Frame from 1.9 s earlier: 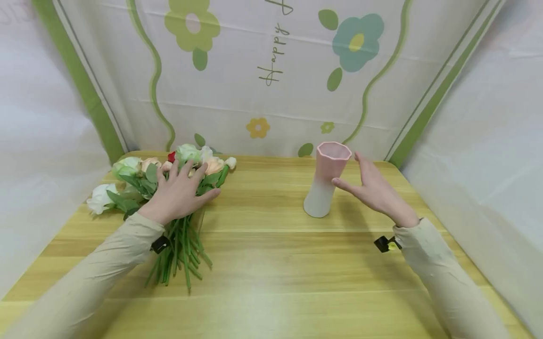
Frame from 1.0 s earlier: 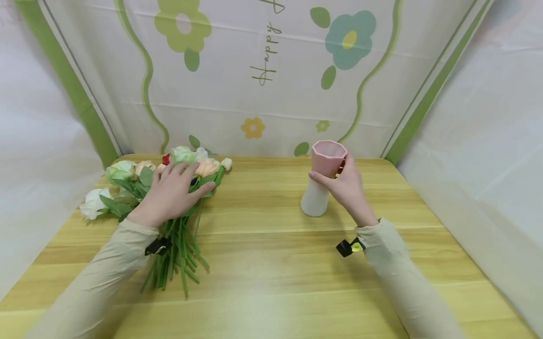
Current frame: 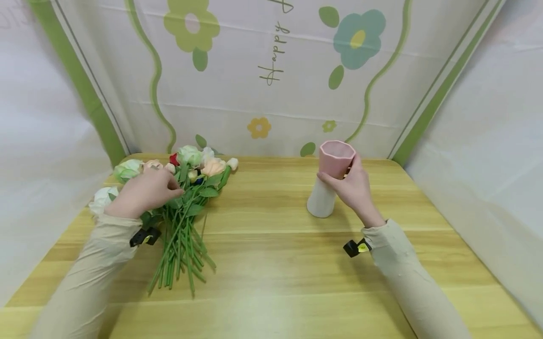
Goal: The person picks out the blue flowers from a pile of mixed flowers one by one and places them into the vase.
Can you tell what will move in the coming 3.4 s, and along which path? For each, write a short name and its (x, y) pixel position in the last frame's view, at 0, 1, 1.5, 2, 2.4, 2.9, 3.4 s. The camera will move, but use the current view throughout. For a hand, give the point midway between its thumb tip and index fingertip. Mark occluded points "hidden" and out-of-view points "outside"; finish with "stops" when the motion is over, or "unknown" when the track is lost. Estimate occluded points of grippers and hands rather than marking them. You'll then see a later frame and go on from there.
peach rose with long green stem: (204, 188) (204, 188) (203, 188) (203, 188) (202, 187) (200, 182) (202, 175)
left hand: (179, 197) (180, 211) (180, 212) (181, 211) (180, 207) (179, 200) (185, 197)

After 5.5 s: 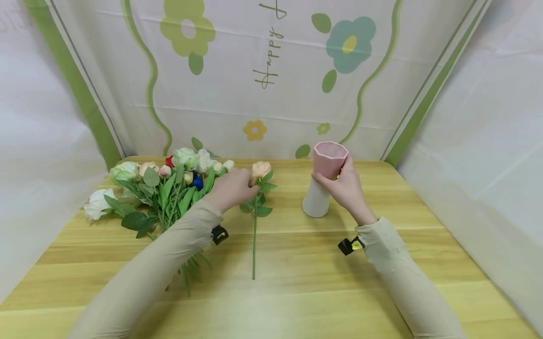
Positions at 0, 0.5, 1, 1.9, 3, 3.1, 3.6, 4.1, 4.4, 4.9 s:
left hand: (248, 192) (202, 189) (168, 185) (165, 193) (167, 201) stops

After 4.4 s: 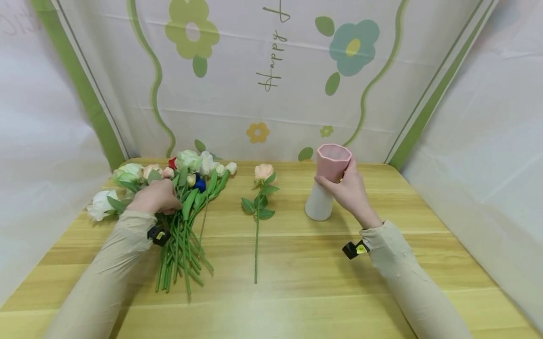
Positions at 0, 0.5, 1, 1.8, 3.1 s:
pale green rose: (185, 170) (184, 170) (188, 165) (195, 146) (231, 178)
left hand: (170, 208) (169, 205) (173, 194) (194, 165) (233, 195)

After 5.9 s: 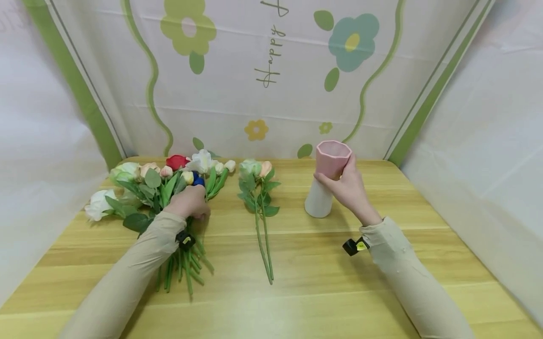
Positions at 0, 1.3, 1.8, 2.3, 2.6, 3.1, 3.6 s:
white flower with thin stem: (202, 164) (215, 145) (235, 150) (254, 152) (256, 159) stops
left hand: (200, 215) (214, 202) (231, 209) (251, 204) (256, 203) (261, 209) (254, 208)

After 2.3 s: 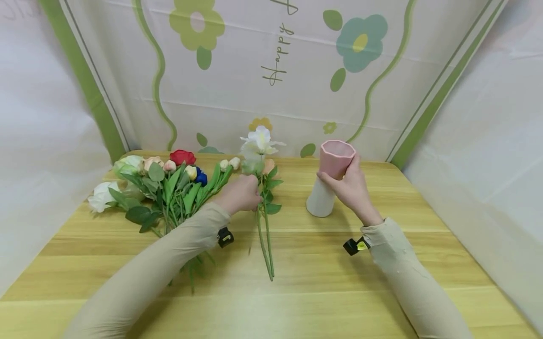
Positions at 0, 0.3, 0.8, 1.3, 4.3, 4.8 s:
left hand: (254, 201) (259, 200) (264, 207) (257, 205) (155, 209) unknown

